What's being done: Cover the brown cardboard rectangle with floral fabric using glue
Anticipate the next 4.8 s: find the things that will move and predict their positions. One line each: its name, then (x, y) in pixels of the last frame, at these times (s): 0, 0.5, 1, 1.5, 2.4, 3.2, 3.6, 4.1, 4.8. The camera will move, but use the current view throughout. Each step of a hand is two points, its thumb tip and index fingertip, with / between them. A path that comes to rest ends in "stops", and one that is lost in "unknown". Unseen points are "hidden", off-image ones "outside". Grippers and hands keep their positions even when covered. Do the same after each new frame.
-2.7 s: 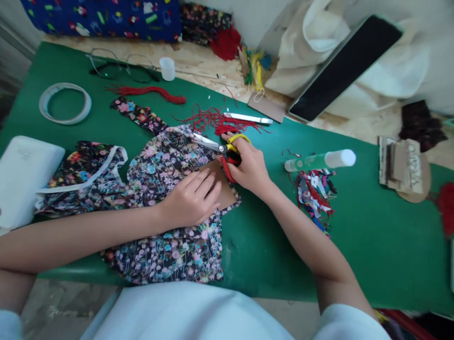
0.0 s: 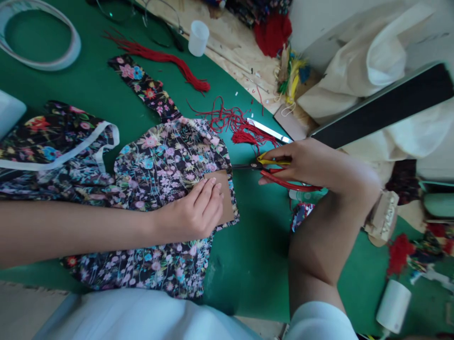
scissors with red and yellow handles: (260, 166) (258, 165) (258, 165) (258, 166) (257, 166) (251, 166) stops
right hand: (258, 177)/(262, 170) (256, 176)/(257, 168) (256, 175)/(259, 170) (257, 173)/(266, 173) (251, 177)/(271, 174) (245, 177)/(260, 172) (239, 165)/(260, 172) (246, 164)/(263, 168) (244, 176)/(263, 171)

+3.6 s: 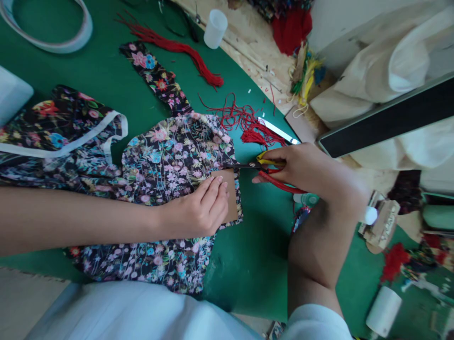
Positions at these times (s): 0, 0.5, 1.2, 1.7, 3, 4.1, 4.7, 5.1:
right hand: (248, 165)/(268, 173) (254, 164)/(270, 169) (251, 176)/(271, 173) (246, 177)/(266, 172) (249, 166)/(269, 172) (245, 178)/(263, 173) (249, 182)/(264, 172) (248, 178)/(258, 172)

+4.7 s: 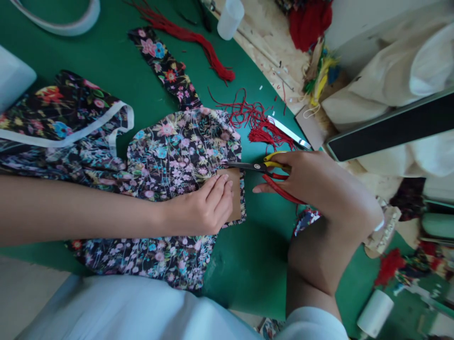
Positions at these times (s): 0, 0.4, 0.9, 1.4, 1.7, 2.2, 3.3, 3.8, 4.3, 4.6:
scissors with red and yellow handles: (263, 168) (256, 167) (252, 166) (251, 165) (251, 166) (251, 164) (276, 164) (299, 185) (282, 250) (246, 273)
left hand: (229, 210)/(232, 193) (228, 210)/(232, 192) (228, 209)/(233, 192) (228, 210)/(233, 192) (227, 209)/(232, 192) (228, 209)/(232, 192) (226, 206)/(233, 192) (227, 200)/(232, 191) (223, 214)/(232, 191) (212, 229)/(233, 192)
right hand: (255, 182)/(270, 172) (254, 177)/(264, 172) (250, 174)/(261, 172) (251, 169)/(262, 172) (251, 168)/(259, 170) (251, 169)/(266, 170) (263, 172)/(281, 171) (285, 190)/(317, 204) (275, 262)/(283, 253) (236, 274)/(246, 272)

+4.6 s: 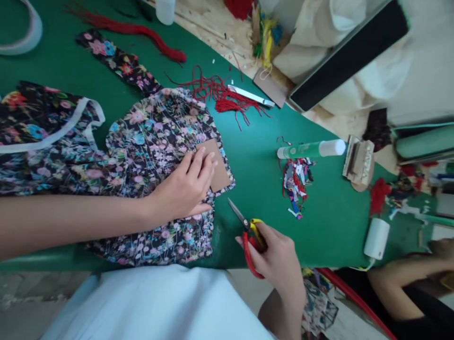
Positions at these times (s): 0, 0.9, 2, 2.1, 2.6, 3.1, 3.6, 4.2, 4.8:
scissors with red and yellow handles: (249, 230) (241, 222) (244, 201) (244, 200) (244, 192) (244, 191) (245, 193) (241, 211) (226, 224)
right hand: (240, 233)/(249, 230) (239, 228)/(250, 221) (251, 211)/(252, 202) (251, 209)/(251, 200) (255, 201)/(260, 191) (250, 189)/(253, 176) (254, 197)/(259, 187) (243, 214)/(256, 210) (218, 228)/(235, 232)

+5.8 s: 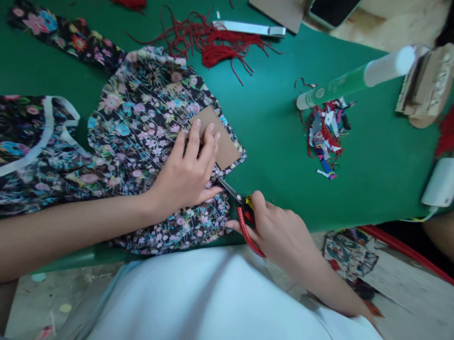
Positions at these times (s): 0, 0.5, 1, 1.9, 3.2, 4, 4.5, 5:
scissors with red and yellow handles: (243, 203) (240, 202) (243, 203) (246, 202) (244, 198) (244, 195) (242, 194) (238, 191)
right hand: (232, 213)/(252, 211) (228, 212)/(249, 211) (227, 213)/(250, 215) (230, 210)/(256, 218) (227, 205)/(257, 214) (228, 201)/(257, 211) (226, 200)/(255, 210) (221, 201)/(248, 209)

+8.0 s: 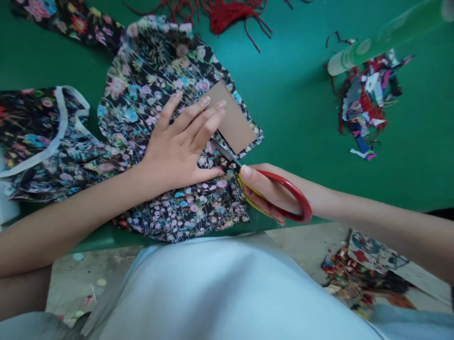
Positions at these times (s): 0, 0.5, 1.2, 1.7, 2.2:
scissors with red and yellow handles: (244, 172) (243, 169) (239, 166) (235, 166) (237, 163)
left hand: (222, 167)/(225, 112) (220, 167)/(226, 114) (222, 170)/(223, 113) (221, 168)/(227, 112) (211, 147)/(231, 93)
right hand: (235, 165)/(267, 207) (233, 154)/(260, 201) (231, 153)/(261, 201) (220, 156)/(260, 202) (226, 154)/(261, 201)

